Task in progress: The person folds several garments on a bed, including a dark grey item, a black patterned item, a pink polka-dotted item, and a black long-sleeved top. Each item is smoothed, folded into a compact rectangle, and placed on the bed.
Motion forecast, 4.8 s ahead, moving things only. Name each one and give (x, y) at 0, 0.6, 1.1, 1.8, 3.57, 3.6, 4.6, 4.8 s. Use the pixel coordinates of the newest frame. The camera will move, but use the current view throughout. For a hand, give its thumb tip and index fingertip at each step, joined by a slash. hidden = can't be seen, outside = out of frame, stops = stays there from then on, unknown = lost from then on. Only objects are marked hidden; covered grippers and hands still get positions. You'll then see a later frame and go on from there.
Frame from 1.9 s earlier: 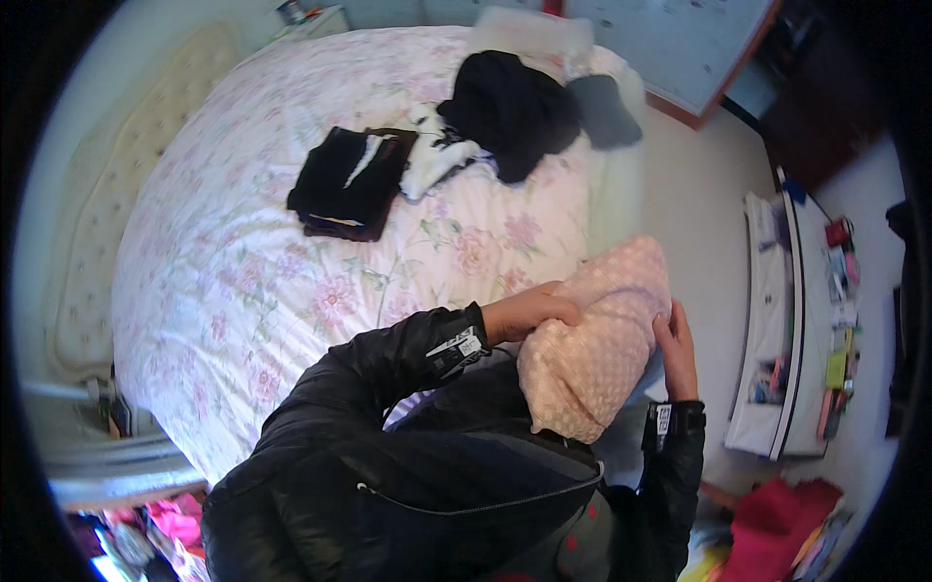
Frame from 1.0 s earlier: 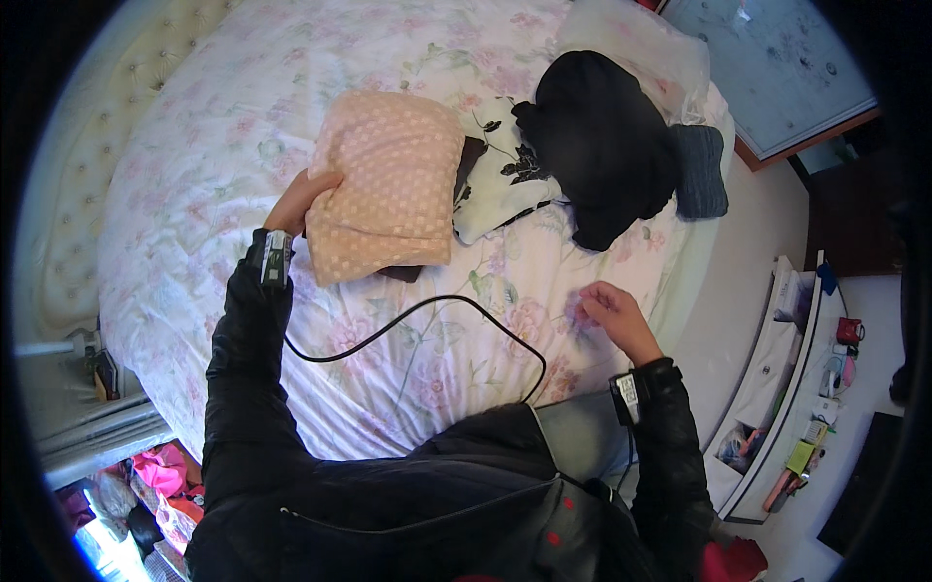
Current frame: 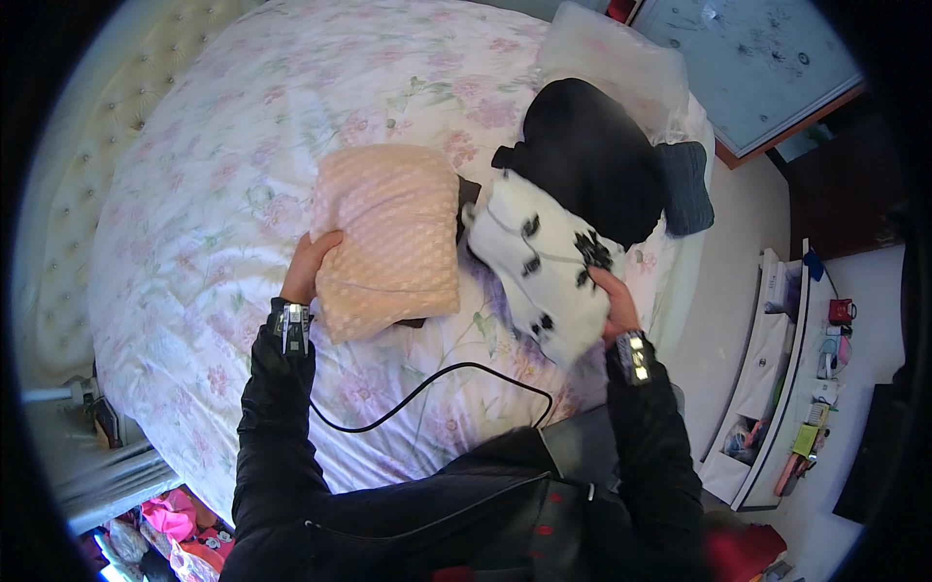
pink polka-dotted garment: (387, 240) (160, 223) (321, 213) (381, 227) (411, 232) stops
white garment with black floral pattern: (539, 265) (436, 207) (460, 216) (455, 225) hidden hidden hidden hidden
black long-sleeved garment: (585, 157) (585, 157) (585, 157) (585, 157) (732, 491) (732, 505) (705, 568) (709, 562)
left hand: (334, 233)/(341, 222) (108, 245)/(121, 211) (226, 202)/(251, 182) (316, 199)/(298, 166) (607, 357)/(668, 345) (633, 386)/(693, 378) (724, 530)/(731, 519) (734, 534)/(739, 525)
right hand: (589, 269)/(572, 260) (514, 182)/(490, 180) (444, 230)/(451, 206) (421, 263)/(440, 238) (782, 519)/(793, 500) (781, 532)/(793, 516) outside/(719, 578) (703, 581)/(731, 562)

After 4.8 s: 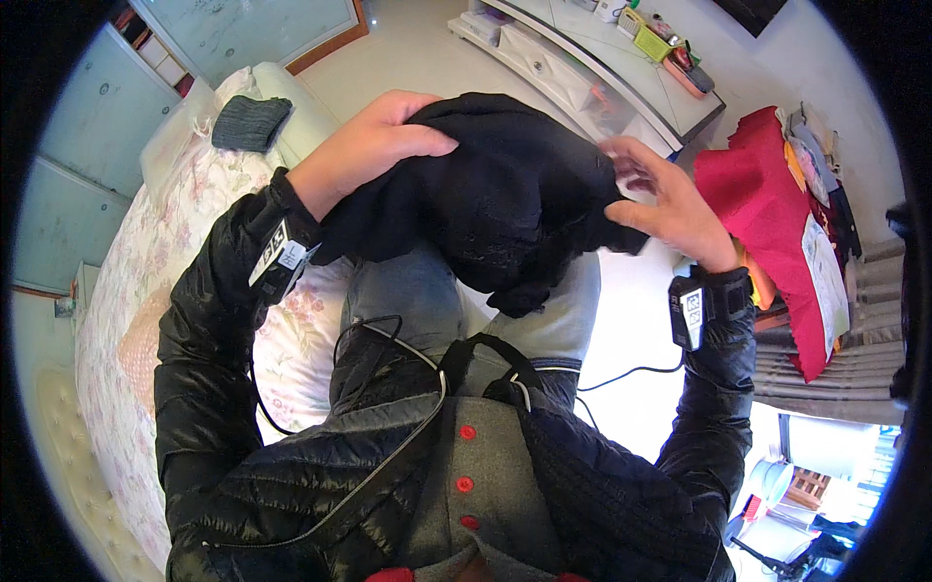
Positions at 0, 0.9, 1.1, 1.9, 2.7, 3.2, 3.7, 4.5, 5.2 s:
black long-sleeved garment: (495, 196) (476, 182) (466, 158) (570, 155) (596, 106) (570, 116) (577, 111) (504, 99) outside
left hand: (447, 146)/(467, 132) (321, 161)/(325, 151) (315, 95)/(317, 82) (474, 249)/(528, 121) (510, 210)/(499, 110) (404, 14)/outside (476, 238)/(511, 186) outside outside
right hand: (614, 209)/(604, 150) (628, 122)/(622, 121) (645, 131)/(643, 131) (649, 56)/(631, 50) (720, 10)/(706, 8) (695, 23)/(680, 17) (675, 23)/(679, 5) (688, 70)/(676, 57) (640, 40)/(658, 43)

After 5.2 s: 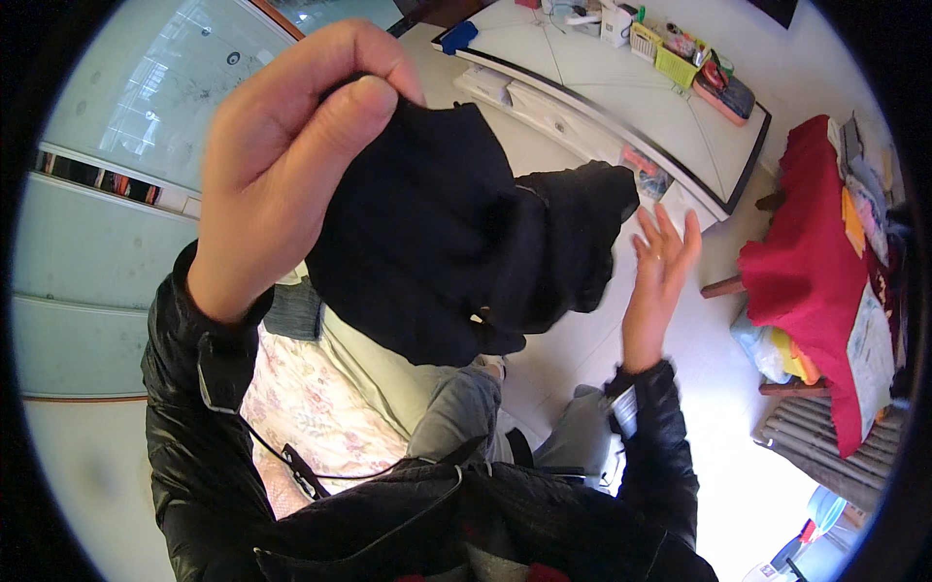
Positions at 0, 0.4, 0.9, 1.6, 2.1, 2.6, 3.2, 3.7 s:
black long-sleeved garment: (451, 233) (305, 91) outside outside (415, 59) (380, 124) (336, 148) (344, 142)
left hand: (382, 95)/(389, 113) outside (192, 17)/outside (186, 25)/(198, 30) (198, 85)/(225, 96) (284, 105)/(302, 123) (273, 29)/(300, 54) (313, 64)/(265, 19)
right hand: (631, 252)/(667, 213) (620, 42)/(608, 14) unknown

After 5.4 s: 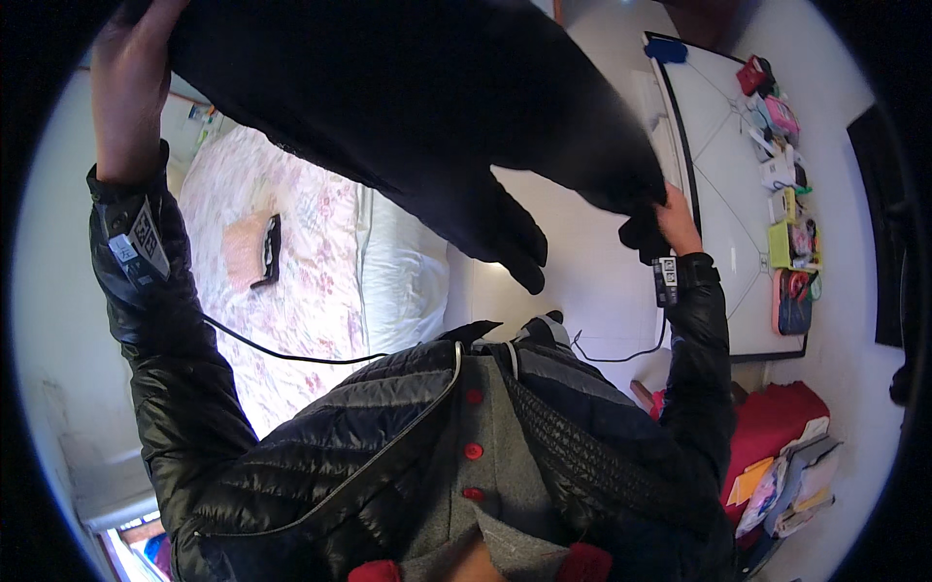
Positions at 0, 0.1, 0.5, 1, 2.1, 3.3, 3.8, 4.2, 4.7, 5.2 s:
black long-sleeved garment: (430, 102) (418, 109) (347, 136) (289, 228) (341, 335) (332, 330) (376, 340) (346, 361) (282, 352) (345, 329)
right hand: (639, 199)/(633, 179) (632, 198)/(622, 179) (434, 231)/(433, 210) (376, 209)/(375, 199) (385, 328)/(383, 323) (354, 248)/(360, 246) (311, 272)/(291, 268) (314, 273)/(312, 275) (268, 223)/(257, 230) (347, 262)/(335, 261)

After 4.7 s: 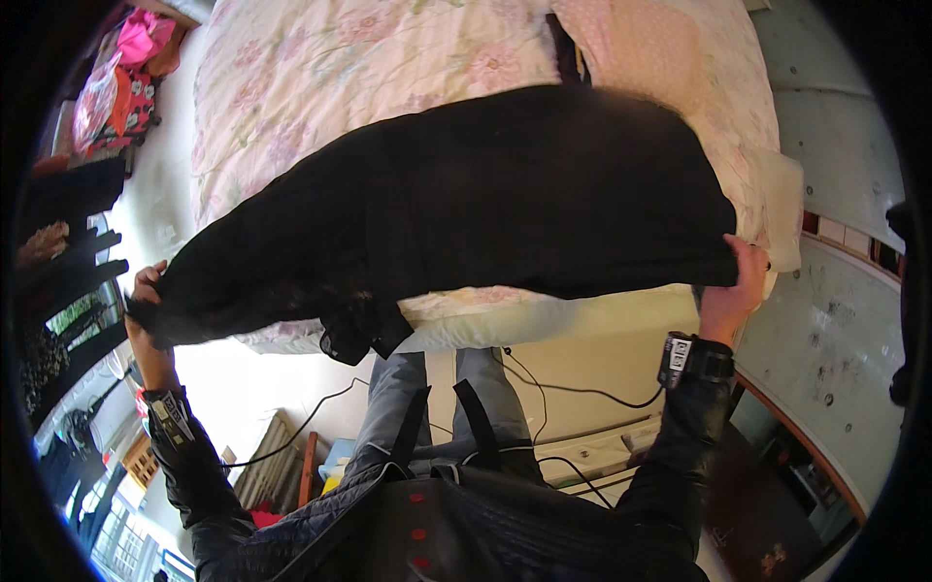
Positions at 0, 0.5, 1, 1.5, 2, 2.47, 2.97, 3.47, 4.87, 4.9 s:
black long-sleeved garment: (444, 204) (466, 231) (465, 233) (418, 242) (391, 257) (404, 379) (370, 206) (365, 209) (346, 282) (347, 289)
left hand: (156, 291)/(158, 299) (232, 305)/(232, 308) (230, 302)/(231, 306) (231, 300)/(237, 301) (221, 340)/(215, 341) (182, 446)/(181, 433) (178, 261)/(180, 249) (322, 353)/(328, 345) (418, 472)/(397, 452) (410, 474)/(393, 458)
right hand: (719, 257)/(723, 236) (588, 290)/(594, 269) (613, 229)/(635, 210) (507, 313)/(517, 278) (542, 273)/(539, 243) (718, 291)/(724, 283) (629, 126)/(632, 103) (419, 325)/(419, 305) (365, 409)/(363, 414) (365, 409)/(363, 416)

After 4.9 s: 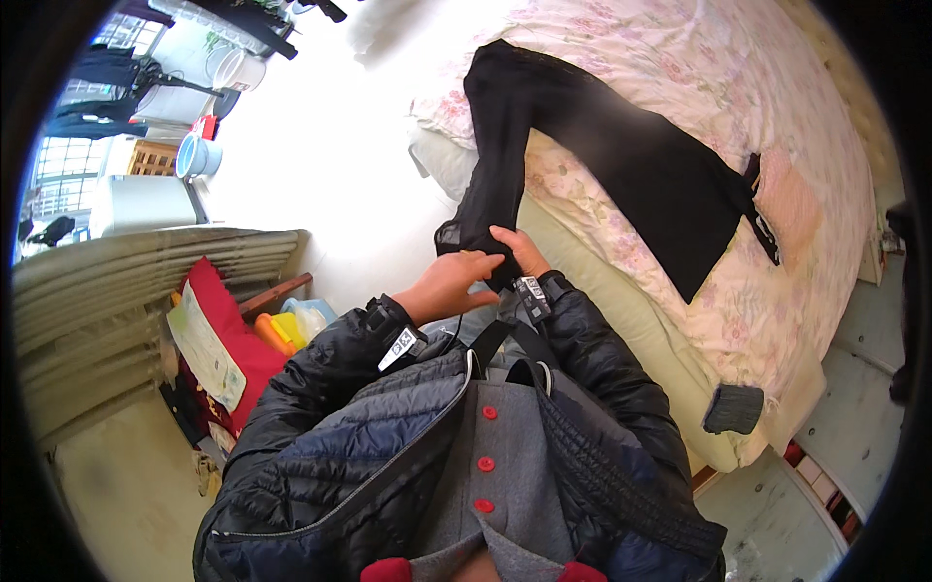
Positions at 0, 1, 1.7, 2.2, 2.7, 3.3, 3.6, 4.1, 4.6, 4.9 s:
black long-sleeved garment: (597, 141) (597, 131) (576, 107) (618, 132) (602, 143) (612, 168) (614, 171) (604, 150) (579, 146) (570, 143)
left hand: (488, 294)/(496, 265) (499, 219)/(520, 186) (487, 160)/(491, 170) (447, 81)/(455, 90) (469, 79)/(467, 90) (452, 86)/(449, 89) (448, 75)/(449, 87) (450, 76)/(453, 89) (459, 86)/(462, 90) (465, 78)/(464, 87)
right hand: (494, 225)/(477, 234) (530, 211)/(536, 190) (494, 189)/(484, 155) (537, 83)/(538, 87) (531, 110)/(540, 89) (696, 264)/(709, 287) (705, 261)/(708, 269) (693, 202)/(709, 186) (640, 147)/(660, 132) (618, 168)/(638, 152)

